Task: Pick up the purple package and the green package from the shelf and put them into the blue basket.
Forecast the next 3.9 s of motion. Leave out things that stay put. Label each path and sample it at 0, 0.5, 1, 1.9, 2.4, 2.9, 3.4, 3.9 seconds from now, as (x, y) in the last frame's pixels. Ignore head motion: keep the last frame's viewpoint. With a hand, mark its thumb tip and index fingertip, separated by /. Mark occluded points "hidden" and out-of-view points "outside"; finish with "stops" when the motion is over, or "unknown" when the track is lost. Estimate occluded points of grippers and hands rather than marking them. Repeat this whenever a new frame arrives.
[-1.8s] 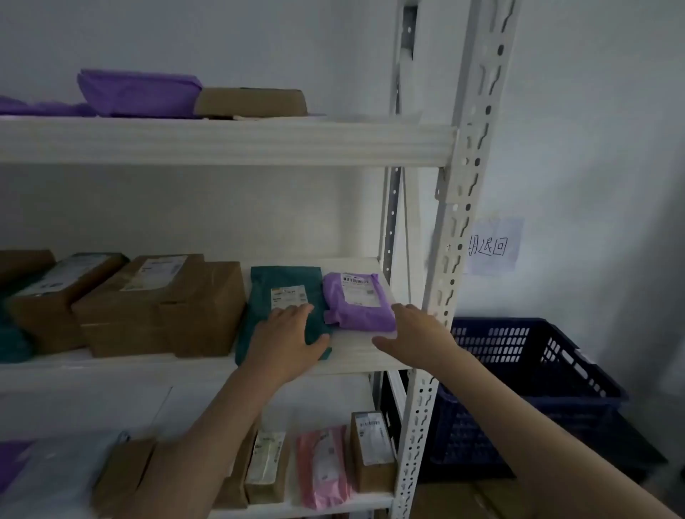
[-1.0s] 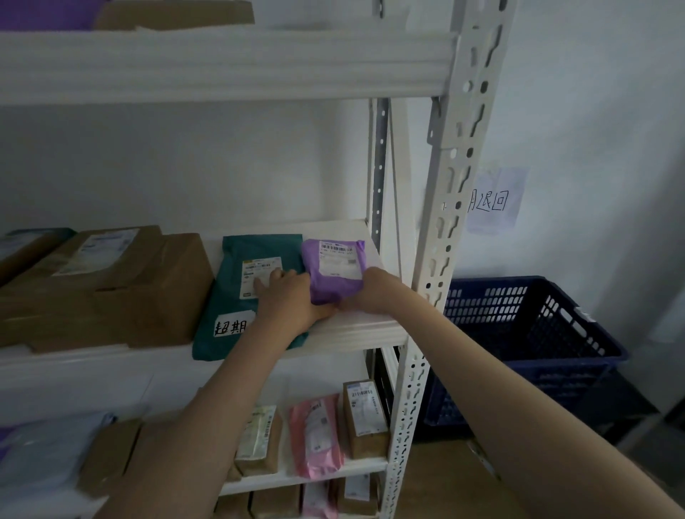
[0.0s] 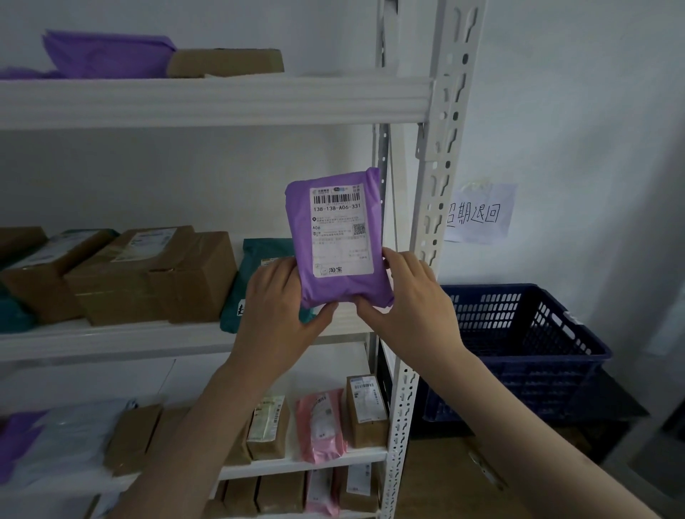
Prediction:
small purple mailer package: (339, 240) (339, 238) (352, 285) (366, 278) stops
flat green mailer package: (255, 273) (255, 273) (255, 273) (255, 273) (255, 273) (253, 281) (250, 308) (257, 309)
left hand: (339, 303)/(313, 269) (339, 300)/(315, 267) (351, 320)/(336, 305) (336, 310)/(322, 290) (245, 321)/(243, 298) (249, 332)/(246, 306) (212, 349)/(212, 322) (231, 324)/(225, 304)
right hand: (353, 294)/(381, 250) (351, 291)/(380, 246) (360, 311)/(376, 297) (364, 326)/(373, 304) (285, 311)/(304, 302) (283, 318)/(300, 314) (294, 332)/(318, 315) (273, 313)/(297, 325)

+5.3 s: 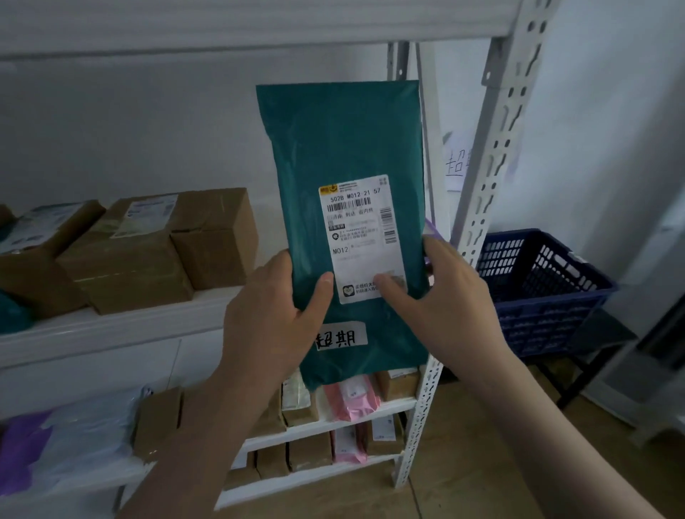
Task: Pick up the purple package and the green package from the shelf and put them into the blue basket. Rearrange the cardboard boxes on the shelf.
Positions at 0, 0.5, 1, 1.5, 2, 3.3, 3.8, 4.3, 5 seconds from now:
flat green mailer package: (351, 230) (562, 304) (655, 366) (593, 292) (542, 245) (518, 300) (526, 292) stops
left hand: (330, 271)/(310, 265) (526, 345)/(493, 334) (630, 372)/(589, 370) (580, 297)/(556, 303) (536, 248)/(521, 256) (517, 307)/(503, 312) (514, 288)/(499, 290) (528, 238)/(504, 231) (540, 276)/(505, 266)
right hand: (380, 273)/(402, 259) (588, 359)/(627, 356) outside (614, 300)/(635, 304) (556, 245)/(567, 246) (530, 297)/(538, 298) (530, 283)/(537, 284) (558, 230)/(554, 220) (543, 273)/(528, 254)

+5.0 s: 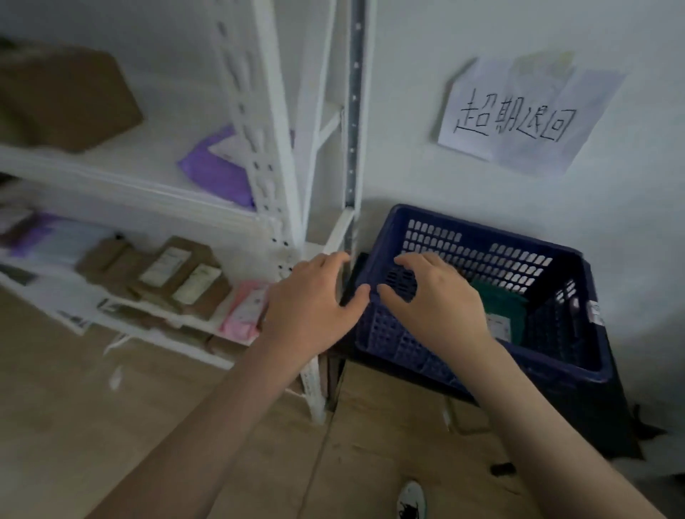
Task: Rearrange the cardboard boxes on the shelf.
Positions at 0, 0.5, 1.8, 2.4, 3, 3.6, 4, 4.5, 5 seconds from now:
narrow cardboard box: (80, 98) (80, 98) (80, 98) (81, 95) (139, 109) (120, 96) (115, 108) (115, 102) (96, 88)
left hand: (366, 283)/(348, 252) (107, 322)/(88, 290) outside (27, 123)/(41, 116) (81, 98)/(99, 71) (54, 98)/(74, 88) (65, 129)/(86, 127) (79, 115)/(91, 79) (56, 116)/(64, 85)
right hand: (377, 282)/(395, 252) (178, 312)/(201, 275) (30, 111)/(75, 70) (30, 126)/(77, 104) (116, 158)/(142, 136) (105, 141)/(150, 129) (106, 142)/(137, 124) (113, 150)/(146, 125) (92, 123)/(152, 89)

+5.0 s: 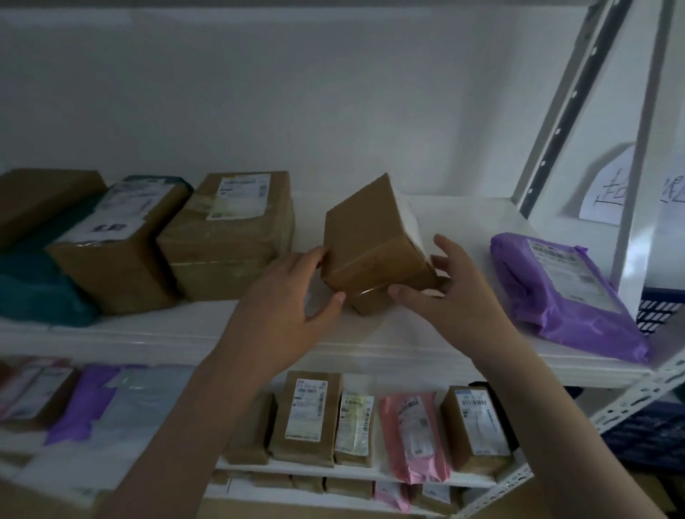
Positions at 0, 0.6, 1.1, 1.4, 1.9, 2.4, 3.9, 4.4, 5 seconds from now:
narrow cardboard box: (377, 244) (361, 234) (401, 179) (412, 198) (438, 260) (487, 254) (501, 251) stops
large taped cardboard box: (228, 234) (228, 234) (228, 234) (228, 234) (228, 234) (228, 234) (247, 232) (263, 268) (274, 222)
left hand: (344, 291)/(329, 245) (351, 272)/(327, 221) (365, 267)/(325, 203) (379, 277)/(347, 215) (422, 309)/(407, 251) (477, 290)/(465, 249) (195, 285)/(177, 239) (181, 341)/(189, 278) (234, 313)/(192, 226)
right hand: (390, 290)/(431, 232) (354, 285)/(370, 220) (406, 282)/(451, 189) (418, 291)/(457, 205) (444, 318)/(462, 247) (528, 317)/(542, 270) (240, 295)/(270, 245) (270, 343)/(298, 291) (264, 311)/(303, 231)

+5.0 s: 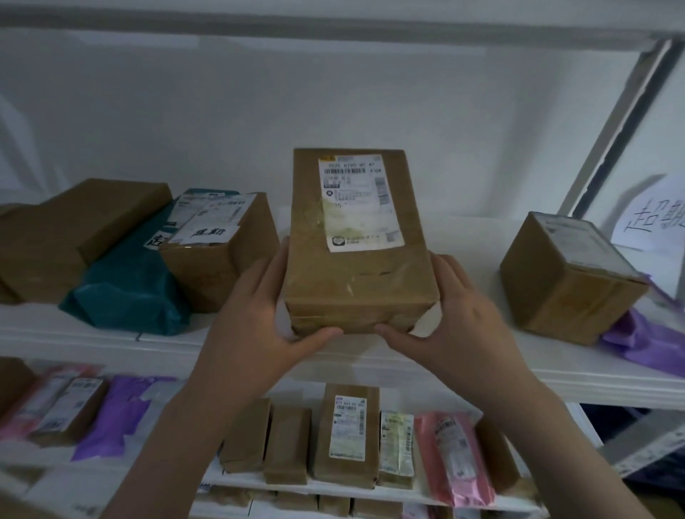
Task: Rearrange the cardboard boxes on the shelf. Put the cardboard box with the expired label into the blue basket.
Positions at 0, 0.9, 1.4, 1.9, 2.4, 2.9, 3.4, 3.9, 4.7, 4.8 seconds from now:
large taped cardboard box: (359, 241) (408, 250) (469, 290) (470, 279) (484, 278) stops
cardboard box with expired label: (219, 248) (219, 248) (219, 248) (219, 248) (219, 248) (219, 248) (230, 249) (261, 217) (290, 228) (311, 225)
left hand: (343, 329)/(297, 243) (398, 334)/(356, 254) (473, 357)/(430, 281) (481, 334)/(439, 290) (239, 311)/(232, 299) (156, 290)/(145, 252) (203, 280)/(190, 240) (230, 286)/(209, 224) (267, 301)/(241, 230) (280, 302)/(257, 231)
right hand: (375, 328)/(407, 252) (428, 335)/(457, 256) (509, 357)/(531, 284) (561, 382)/(563, 367) (364, 352)/(368, 332) (216, 308)/(247, 253) (215, 290)/(250, 237) (255, 286)/(285, 218) (278, 303)/(314, 234) (290, 303)/(336, 234)

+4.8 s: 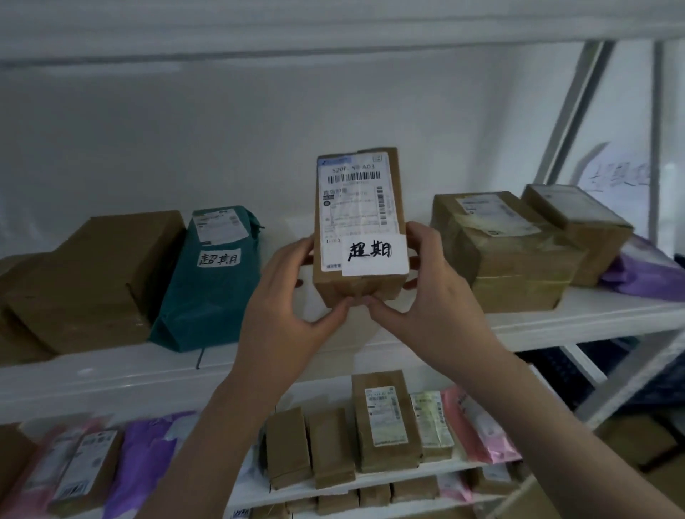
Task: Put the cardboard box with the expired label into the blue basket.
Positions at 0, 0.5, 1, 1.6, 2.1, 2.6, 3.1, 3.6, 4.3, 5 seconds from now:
cardboard box with expired label: (361, 225) (608, 316) outside outside outside outside (665, 297) (678, 292) outside hidden
left hand: (351, 299)/(316, 238) (545, 408)/(509, 311) outside outside outside outside/(684, 293) (667, 324)/(653, 316) (672, 318)/(648, 307) outside/(665, 293) outside
right hand: (363, 297)/(396, 227) (572, 449)/(682, 373) outside outside outside outside (680, 323)/(678, 312) outside outside/(671, 293) outside

